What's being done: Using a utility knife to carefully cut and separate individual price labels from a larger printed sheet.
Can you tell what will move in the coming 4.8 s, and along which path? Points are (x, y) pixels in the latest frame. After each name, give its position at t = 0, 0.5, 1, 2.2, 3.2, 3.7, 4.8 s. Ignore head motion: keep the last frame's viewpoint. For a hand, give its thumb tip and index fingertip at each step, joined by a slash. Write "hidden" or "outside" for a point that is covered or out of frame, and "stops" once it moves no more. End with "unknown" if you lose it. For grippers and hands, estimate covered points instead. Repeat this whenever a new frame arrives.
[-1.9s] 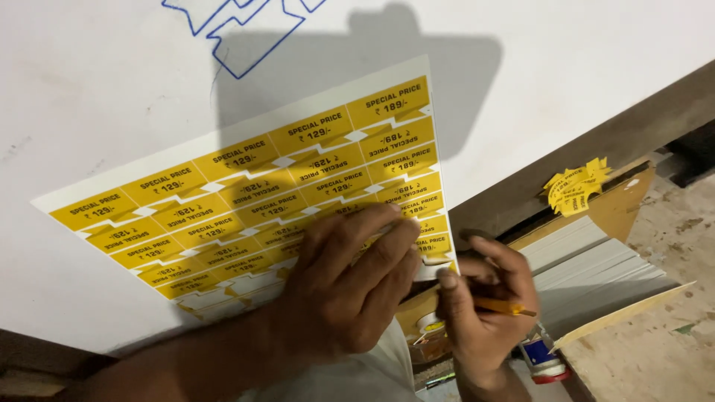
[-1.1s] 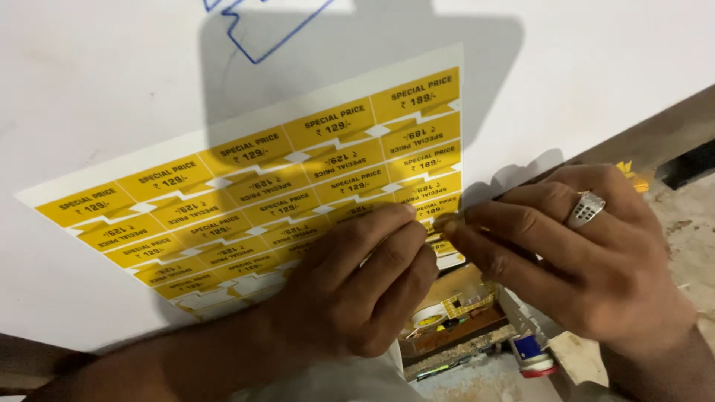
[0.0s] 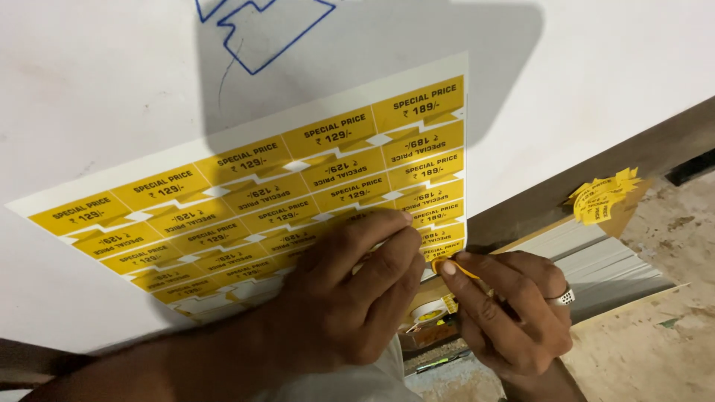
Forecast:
yellow price label sheet: (277, 207) (280, 206) (277, 209) (276, 207) (275, 214) (283, 231) (263, 227)
yellow utility knife: (469, 274) (474, 276) (471, 277) (459, 315) (495, 316) (574, 282) (413, 329)
yellow ₹189 price label: (442, 252) (439, 256) (441, 254) (447, 288) hidden hidden hidden
left hand: (412, 269)/(412, 250) (406, 267)/(404, 249) (406, 270)/(407, 254) (414, 272)/(421, 246) (406, 268)/(423, 245) (414, 281)/(418, 251) (377, 320)/(384, 302)
right hand: (461, 292)/(448, 262) (448, 271)/(452, 262) (452, 278)/(448, 260) (443, 275)/(449, 253) (470, 285)/(477, 281) (576, 238)/(577, 233) (380, 305)/(386, 295)

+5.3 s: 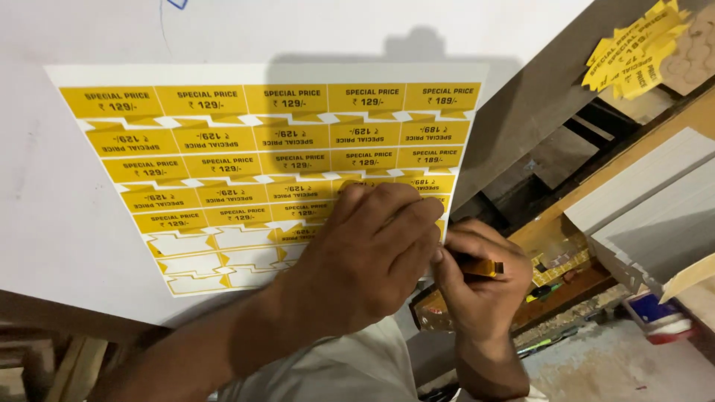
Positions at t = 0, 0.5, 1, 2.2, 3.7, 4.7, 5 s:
yellow price label sheet: (279, 179) (289, 179) (280, 183) (281, 174) (300, 188) (287, 200) (286, 197)
yellow utility knife: (478, 267) (486, 261) (488, 245) (516, 253) (486, 267) (480, 254) (499, 244)
left hand: (427, 251)/(431, 231) (435, 248)/(433, 226) (429, 230)/(427, 211) (423, 250)/(439, 204) (432, 260)/(434, 234) (423, 250)/(426, 222) (406, 252)/(406, 230)
right hand: (433, 246)/(437, 234) (441, 244)/(445, 235) (451, 223)/(460, 224) (472, 221)/(481, 218) (441, 257)/(441, 246) (439, 232)/(447, 216) (446, 221)/(451, 219)

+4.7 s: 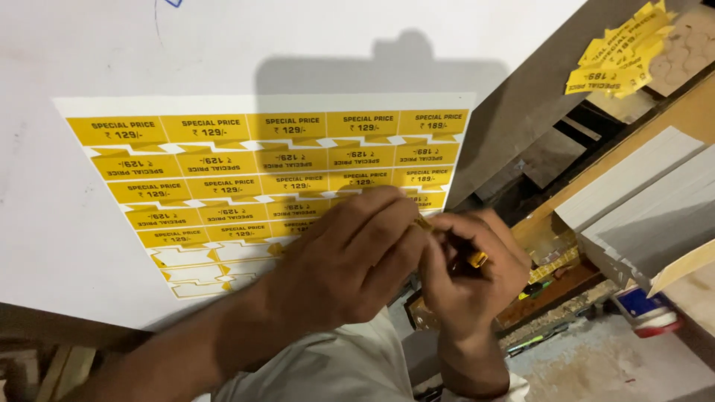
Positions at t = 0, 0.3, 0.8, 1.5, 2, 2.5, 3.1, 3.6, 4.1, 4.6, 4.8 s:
yellow price label sheet: (279, 198) (278, 195) (281, 196) (281, 189) (283, 195) (284, 191) (282, 189) (283, 183) (281, 184) (287, 185) (287, 187)
yellow utility knife: (469, 254) (487, 244) (489, 254) (492, 254) (495, 250) (495, 252) (478, 277) (492, 268) (485, 267) stops
yellow ₹189 price label: (423, 223) (419, 220) (421, 223) (422, 218) (424, 220) (426, 222) (421, 229) (433, 226) (433, 226) (438, 229) (438, 229)
left hand: (414, 249)/(418, 221) (397, 251)/(398, 229) (396, 248)/(400, 225) (390, 240)/(395, 226) (400, 237)/(389, 222) (394, 230)/(381, 215) (384, 218)/(385, 201) (386, 209)/(373, 201) (381, 218)/(380, 193) (391, 226)/(378, 195) (391, 229)/(375, 200)
right hand: (429, 231)/(437, 217) (436, 221)/(441, 219) (439, 227)/(444, 220) (447, 224)/(450, 222) (444, 218)/(451, 219) (444, 224)/(451, 225) (430, 235)/(445, 232) (431, 227)/(453, 229) (430, 228)/(460, 230) (428, 230)/(509, 216) (426, 230)/(511, 214)

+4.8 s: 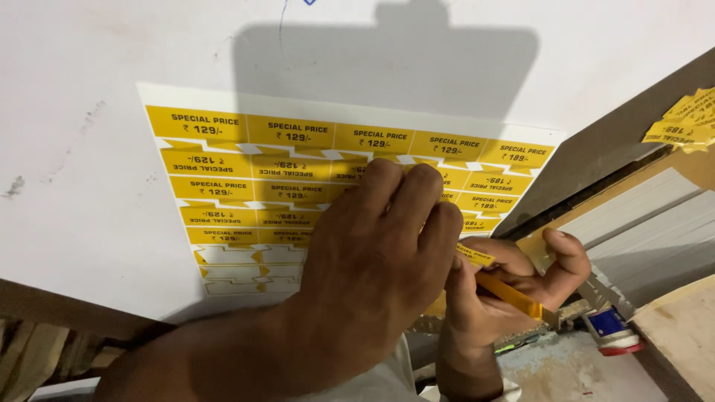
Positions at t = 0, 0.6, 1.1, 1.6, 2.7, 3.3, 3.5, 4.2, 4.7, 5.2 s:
yellow price label sheet: (338, 203) (338, 203) (333, 204) (340, 204) (318, 222) (323, 225) (323, 229) (324, 200) (335, 208) (331, 208)
yellow utility knife: (506, 293) (507, 292) (497, 300) (509, 297) (483, 276) (512, 282) (516, 284) (522, 255) (535, 256) (532, 275)
yellow ₹189 price label: (474, 255) (474, 257) (469, 258) (482, 263) (620, 158) stops
left hand: (438, 255)/(430, 227) (437, 260)/(436, 226) (444, 257)/(432, 230) (437, 253)/(431, 233) (457, 286)/(482, 262) (471, 271)/(471, 250) (474, 274)/(478, 259) (487, 244)/(500, 222) (476, 242)/(487, 227) (469, 255)/(465, 235)
right hand: (455, 251)/(540, 246) (457, 253)/(539, 246) (447, 254)/(546, 253) (461, 257)/(542, 245) (445, 264)/(452, 255) (467, 265)/(470, 246) (469, 263)/(472, 250) (480, 236)/(486, 224) (482, 231)/(503, 224) (487, 226)/(501, 221)

